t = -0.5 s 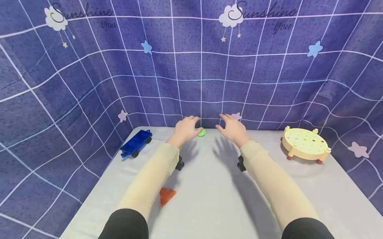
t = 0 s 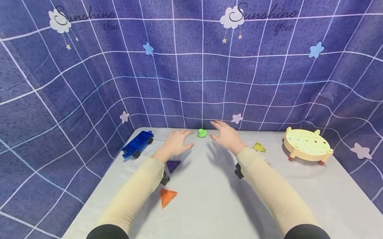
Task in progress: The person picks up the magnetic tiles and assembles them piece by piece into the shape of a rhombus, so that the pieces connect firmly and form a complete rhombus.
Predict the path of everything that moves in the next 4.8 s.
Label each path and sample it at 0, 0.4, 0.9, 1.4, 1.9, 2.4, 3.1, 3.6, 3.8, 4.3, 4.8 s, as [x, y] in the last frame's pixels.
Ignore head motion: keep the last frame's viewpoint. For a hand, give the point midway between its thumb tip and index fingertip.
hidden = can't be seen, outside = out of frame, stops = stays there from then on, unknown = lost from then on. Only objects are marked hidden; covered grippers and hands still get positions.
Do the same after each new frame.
orange triangular magnetic tile: [168, 197] [168, 197] [168, 197] [168, 197] [169, 196] [168, 196] [174, 189] [182, 185] [184, 183] [190, 180] [197, 179]
purple triangular magnetic tile: [173, 165] [173, 165] [173, 165] [173, 165] [172, 167] [172, 166] [187, 166] [198, 168] [201, 169] [209, 170] [216, 172]
left hand: [190, 138] [183, 149] [173, 168] [170, 187] [169, 197] [168, 199] [171, 191] [179, 186] [181, 184] [186, 181] [193, 180]
right hand: [207, 128] [198, 135] [187, 147] [174, 162] [168, 168] [170, 169] [186, 170] [199, 171] [203, 172] [212, 173] [218, 174]

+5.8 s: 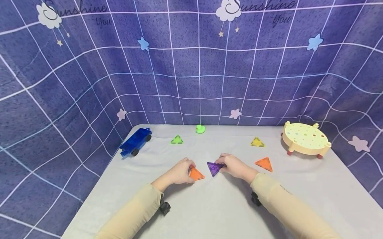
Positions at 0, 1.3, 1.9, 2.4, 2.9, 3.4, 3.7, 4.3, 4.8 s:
orange triangular magnetic tile: [196, 175] [201, 171] [203, 169] [204, 166] [205, 165] stops
purple triangular magnetic tile: [214, 168] [212, 169] [211, 169] [209, 170] [209, 171] [209, 172] stops
left hand: [191, 174] [195, 170] [198, 167] [200, 166] [200, 167] [200, 167] [200, 167] [199, 164] [174, 138]
right hand: [214, 167] [211, 169] [210, 169] [209, 167] stops

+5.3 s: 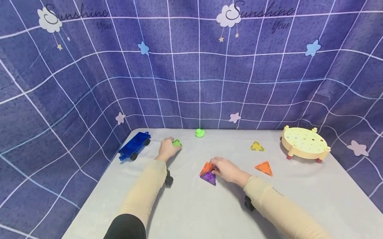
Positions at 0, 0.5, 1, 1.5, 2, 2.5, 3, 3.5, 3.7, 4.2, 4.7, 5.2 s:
green triangular magnetic tile: [177, 143] [177, 144] [178, 146] [177, 150] [178, 160] [180, 170] [187, 174] [197, 180] [200, 181] [204, 179] stops
left hand: [173, 143] [175, 146] [174, 148] [175, 151] [176, 160] [178, 172] [183, 172] [192, 177] [197, 178] [200, 174] [200, 173] [201, 169]

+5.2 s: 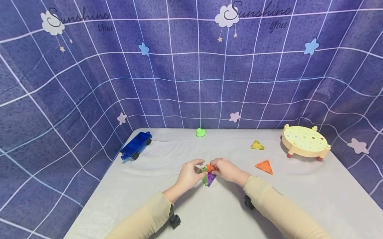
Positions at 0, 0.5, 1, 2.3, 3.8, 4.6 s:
orange triangular magnetic tile: [210, 169] [210, 169] [207, 170] [204, 169] [199, 168] [199, 168]
purple triangular magnetic tile: [211, 179] [210, 179] [208, 179] [205, 178] [200, 176] [200, 176]
green triangular magnetic tile: [205, 176] [204, 177] [202, 177] [198, 176] [193, 175] [194, 176]
yellow triangular magnetic tile: [257, 145] [257, 145] [257, 145] [257, 145] [244, 152] [227, 164]
left hand: [201, 168] [202, 170] [199, 171] [196, 171] [190, 170] [192, 166]
right hand: [209, 172] [209, 173] [206, 173] [229, 153] [238, 153] [224, 164]

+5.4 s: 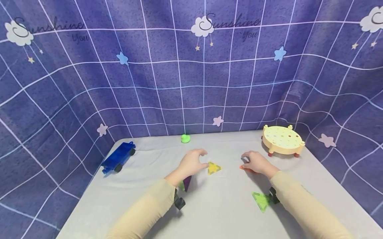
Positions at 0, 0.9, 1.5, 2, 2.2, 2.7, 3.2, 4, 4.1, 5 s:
yellow triangular magnetic tile: [213, 168] [214, 167] [215, 167] [216, 170] [216, 170] [219, 171] [220, 172] [223, 176] stops
orange triangular magnetic tile: [247, 167] [248, 166] [246, 166] [240, 165] [237, 165] [227, 166] [224, 166] stops
left hand: [204, 159] [209, 167] [211, 167] [212, 169] [213, 169] [215, 171] [216, 172] [213, 167] stops
right hand: [238, 162] [241, 165] [239, 164] [234, 162] [232, 162] [224, 161] [221, 161] [219, 159] [220, 159] [239, 181]

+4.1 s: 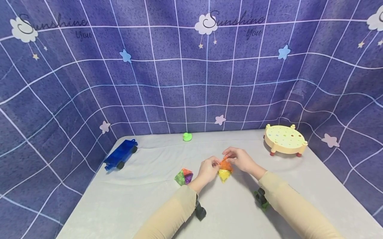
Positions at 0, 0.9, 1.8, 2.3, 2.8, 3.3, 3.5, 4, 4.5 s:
green triangular magnetic tile: [263, 202] [263, 202] [262, 199] [255, 193] [247, 183] [235, 177] [232, 175] [228, 174] [227, 173]
right hand: [222, 157] [240, 180] [254, 200] [250, 194] [241, 183] [230, 174] [228, 172] stops

